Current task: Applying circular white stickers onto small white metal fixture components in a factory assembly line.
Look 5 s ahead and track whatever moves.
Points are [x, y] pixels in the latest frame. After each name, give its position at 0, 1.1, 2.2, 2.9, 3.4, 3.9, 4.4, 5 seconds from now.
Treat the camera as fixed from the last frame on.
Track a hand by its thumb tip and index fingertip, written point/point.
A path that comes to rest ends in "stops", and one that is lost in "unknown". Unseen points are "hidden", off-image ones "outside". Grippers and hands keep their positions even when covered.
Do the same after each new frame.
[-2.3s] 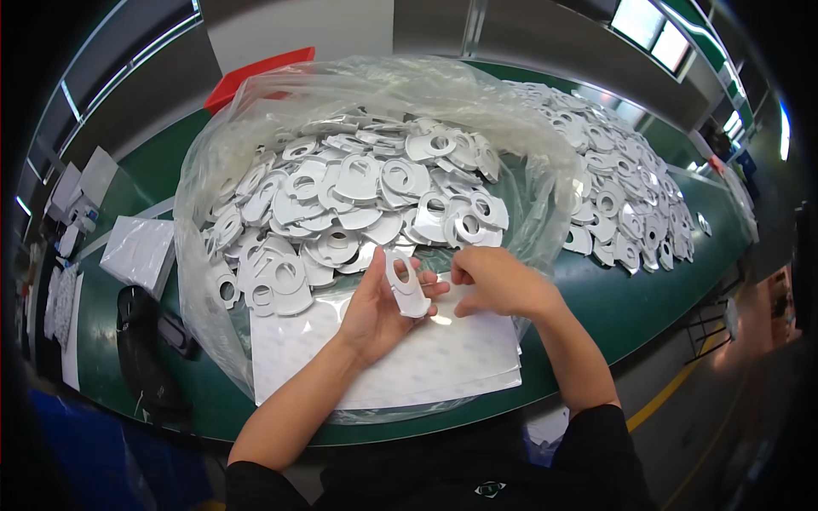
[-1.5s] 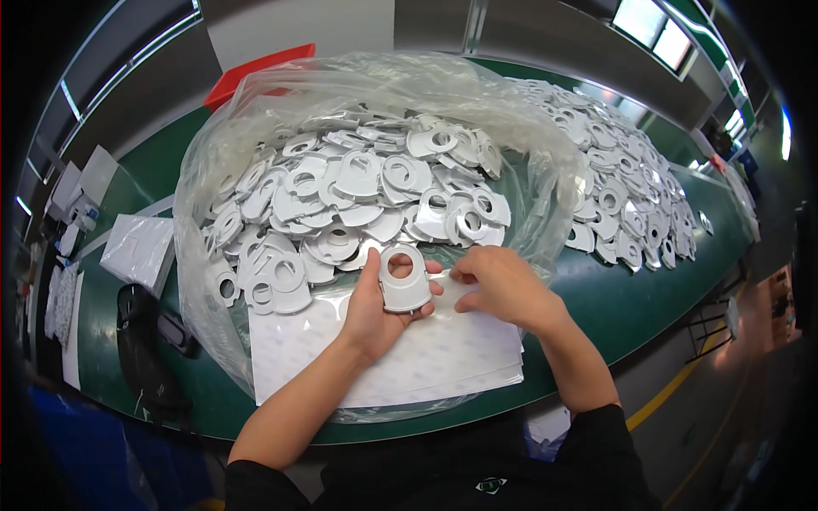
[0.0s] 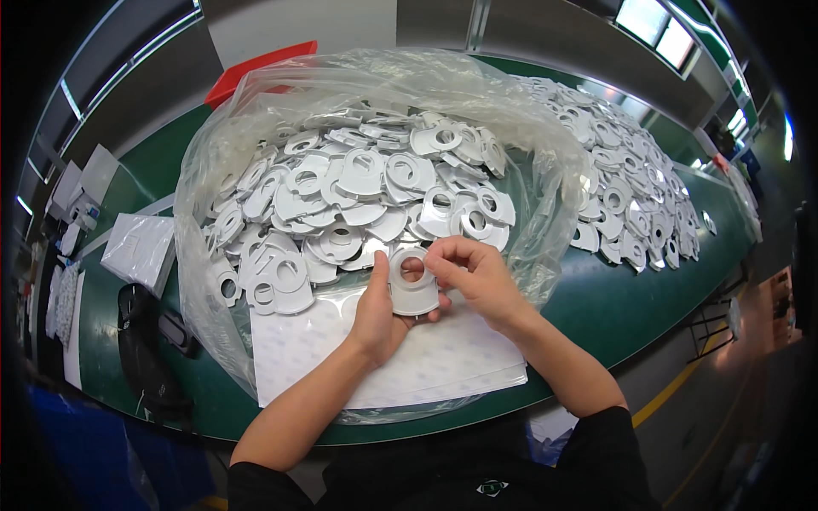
white fixture plate with round hole: [413, 282] hidden [415, 287] [427, 298] [421, 297] [439, 278] hidden hidden
translucent ring sticker: [413, 268] [412, 268] [411, 271] [429, 278] [422, 280] [444, 261] hidden hidden
right hand: [431, 261]/[428, 265] [427, 264]/[425, 267] [437, 264]/[426, 254] [425, 273]/[452, 273] [440, 272]/[450, 271] [464, 235]/[468, 247] [542, 191]/[541, 177] [442, 343]/[441, 319]

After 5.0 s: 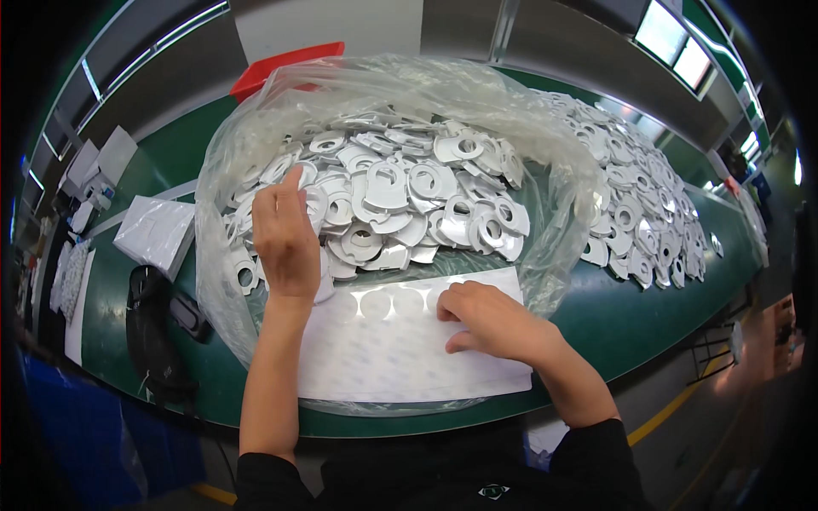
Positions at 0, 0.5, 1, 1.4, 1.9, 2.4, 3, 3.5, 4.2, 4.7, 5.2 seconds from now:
white fixture plate with round hole: [313, 208] [315, 230] [410, 281] [403, 288] [398, 285] [412, 288] [424, 289] [429, 295] [423, 289] stops
translucent ring sticker: hidden hidden hidden [445, 337] [465, 244] [455, 250] [444, 261] [456, 242] [424, 275] stops
left hand: [314, 203]/[305, 173] [325, 236]/[307, 213] [388, 244]/[396, 230] [399, 257]/[421, 252] [412, 262]/[450, 264] [381, 246]/[449, 267] [392, 249]/[445, 276] [429, 267]/[445, 288] [384, 250]/[445, 273] stops
right hand: [452, 345]/[452, 321] [449, 345]/[453, 325] [450, 348]/[456, 333] [465, 341]/[468, 329] [486, 239]/[479, 249] [475, 245]/[467, 254] [462, 255]/[456, 260] [477, 241]/[465, 243] [446, 270]/[447, 273] [442, 276]/[444, 280] [441, 278]/[443, 282]

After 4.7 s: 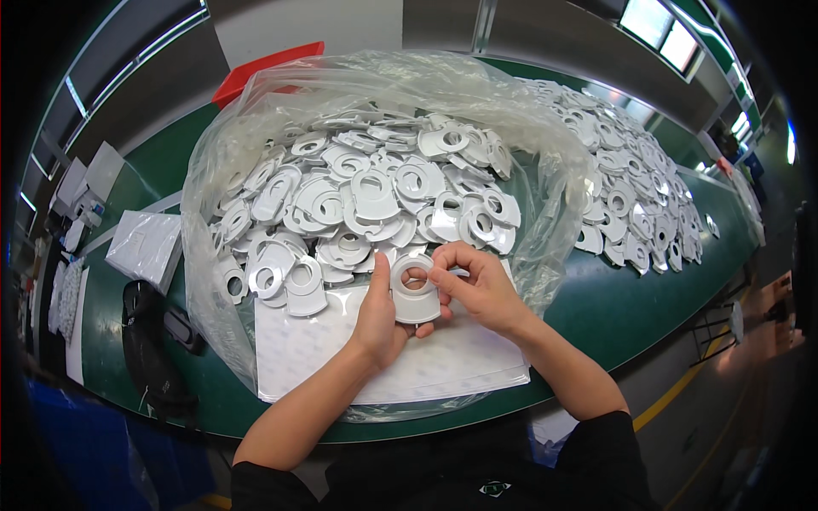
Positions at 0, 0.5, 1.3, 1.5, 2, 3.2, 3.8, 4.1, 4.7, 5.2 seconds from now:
white fixture plate with round hole: [414, 289] [414, 290] [418, 292] [422, 295] [431, 306] hidden hidden hidden hidden hidden
white fixture plate with round hole: hidden hidden hidden hidden hidden [287, 247] [382, 252] [415, 272] [415, 275] [424, 279]
translucent ring sticker: [413, 276] [413, 276] [417, 279] [421, 280] [436, 287] hidden hidden hidden hidden hidden
translucent ring sticker: hidden hidden hidden hidden hidden hidden hidden hidden [448, 371] [427, 267]
left hand: [374, 252]/[437, 274] [374, 252]/[435, 274] [376, 254]/[441, 278] [382, 257]/[446, 284] [394, 259]/[454, 299] [334, 286]/[308, 276] [396, 270]/[384, 256] [390, 255]/[415, 269] [382, 251]/[431, 254] [389, 256]/[441, 266]
right hand: [432, 274]/[435, 277] [431, 276]/[434, 279] [437, 274]/[432, 260] [442, 273]/[434, 264] [431, 283]/[454, 278] [598, 178]/[592, 167] [449, 363]/[447, 348] [452, 364]/[450, 348] [476, 371]/[477, 361] [451, 267]/[451, 268]

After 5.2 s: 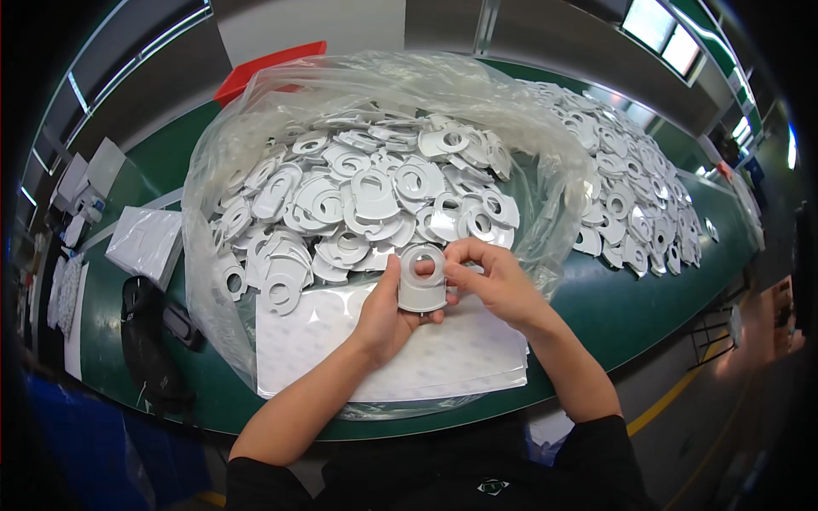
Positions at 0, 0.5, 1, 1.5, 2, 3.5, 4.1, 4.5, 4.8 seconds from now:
white fixture plate with round hole: [422, 278] [422, 278] [421, 278] [421, 279] [420, 279] [434, 300] [425, 297] [443, 289] [596, 125]
translucent ring sticker: [426, 266] [422, 265] [421, 265] [421, 266] [420, 266] [432, 281] [429, 282] [449, 275] hidden
left hand: [388, 255]/[439, 265] [388, 255]/[438, 267] [388, 255]/[438, 267] [388, 255]/[437, 268] [387, 255]/[434, 268] [423, 272]/[456, 288] [379, 248]/[443, 290] [405, 253]/[448, 275] [396, 243]/[399, 207]
right hand: [449, 266]/[449, 268] [441, 271]/[446, 274] [440, 272]/[444, 273] [440, 272]/[443, 275] [439, 274]/[442, 272] [440, 270]/[455, 279] [443, 280]/[457, 279] [463, 246]/[476, 264] [618, 180]/[599, 170]

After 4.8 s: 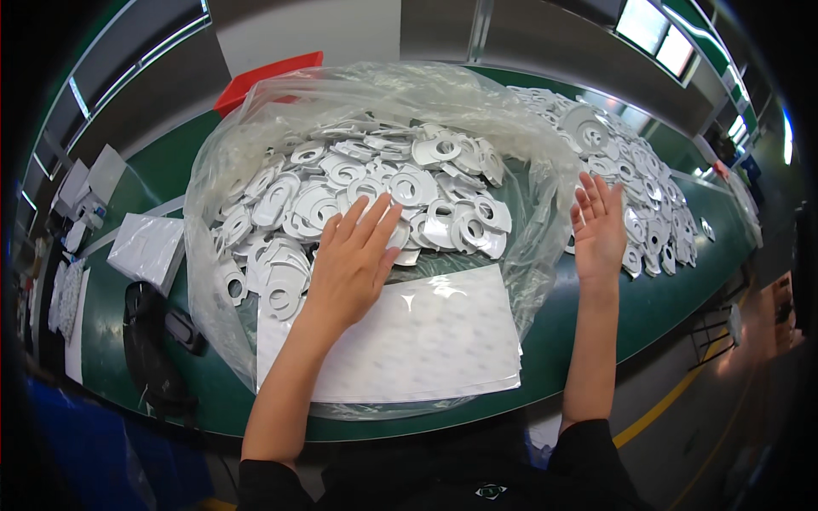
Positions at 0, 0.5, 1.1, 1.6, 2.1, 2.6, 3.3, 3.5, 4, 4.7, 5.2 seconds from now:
white fixture plate with round hole: hidden [322, 221] [397, 262] [399, 271] [415, 287] [415, 289] [415, 289] [414, 288] [414, 290] [417, 294] [426, 304]
translucent ring sticker: hidden hidden hidden [441, 319] [419, 272] [413, 275] [412, 276] [412, 276] [410, 277] [414, 281] [425, 289]
left hand: [392, 249]/[395, 215] [338, 234]/[324, 237] [405, 279]/[362, 212] [365, 254]/[393, 263] [382, 258]/[436, 268] [384, 259]/[432, 270] [382, 258]/[434, 271] [387, 259]/[431, 272] [418, 283]/[426, 276] [422, 290]/[433, 274] [432, 301]/[444, 278]
right hand: [609, 184]/[591, 174] [429, 321]/[442, 298] [435, 321]/[443, 305] [462, 321]/[468, 312] [442, 265]/[439, 267] [432, 275]/[432, 277] [431, 277]/[432, 277] [431, 278]/[431, 277] [428, 280]/[430, 278] [438, 272]/[431, 264] [439, 273]/[441, 274]

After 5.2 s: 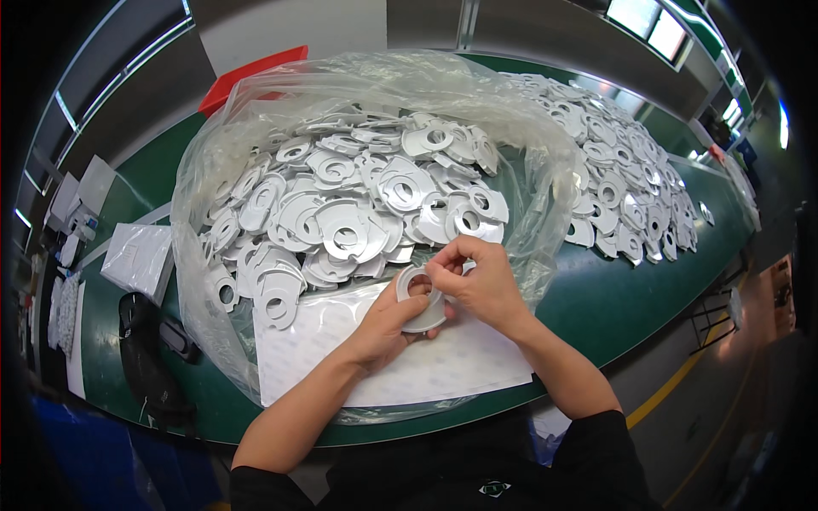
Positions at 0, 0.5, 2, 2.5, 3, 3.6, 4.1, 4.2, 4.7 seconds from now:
left hand: [427, 297]/[438, 272] [372, 257]/[446, 279] [380, 260]/[442, 286] [373, 261]/[440, 278] [376, 263]/[438, 281] [368, 265]/[428, 276] [372, 265]/[429, 279] stops
right hand: [432, 268]/[435, 269] [415, 292]/[447, 272] [434, 284]/[432, 274] [432, 284]/[429, 272] [431, 285]/[427, 273] [425, 293]/[420, 272] [425, 292]/[421, 273] [424, 293]/[420, 274] [412, 301]/[422, 272]

